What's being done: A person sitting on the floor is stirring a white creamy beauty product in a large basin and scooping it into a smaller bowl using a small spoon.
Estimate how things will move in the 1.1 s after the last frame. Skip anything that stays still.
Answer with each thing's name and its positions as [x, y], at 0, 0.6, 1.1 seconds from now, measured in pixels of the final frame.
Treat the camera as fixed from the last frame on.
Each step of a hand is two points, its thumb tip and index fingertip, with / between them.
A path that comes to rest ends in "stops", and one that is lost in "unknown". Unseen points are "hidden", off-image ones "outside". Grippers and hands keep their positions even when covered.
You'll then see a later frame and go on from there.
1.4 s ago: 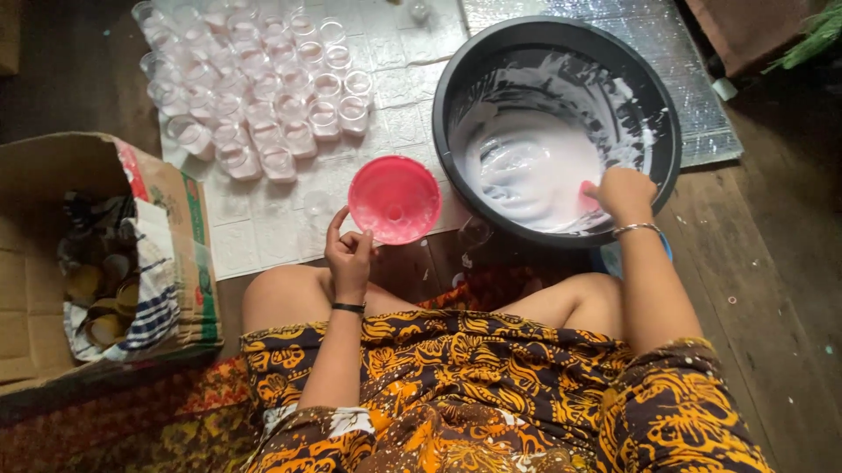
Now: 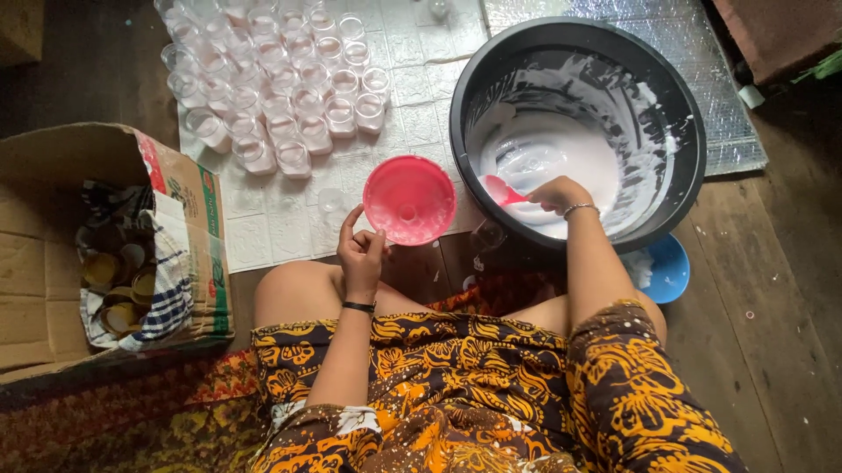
small pink plastic spoon: [504, 193] [499, 140] [542, 118]
right hand: [533, 200]/[541, 201] [519, 157]/[522, 161] [547, 135]/[549, 133]

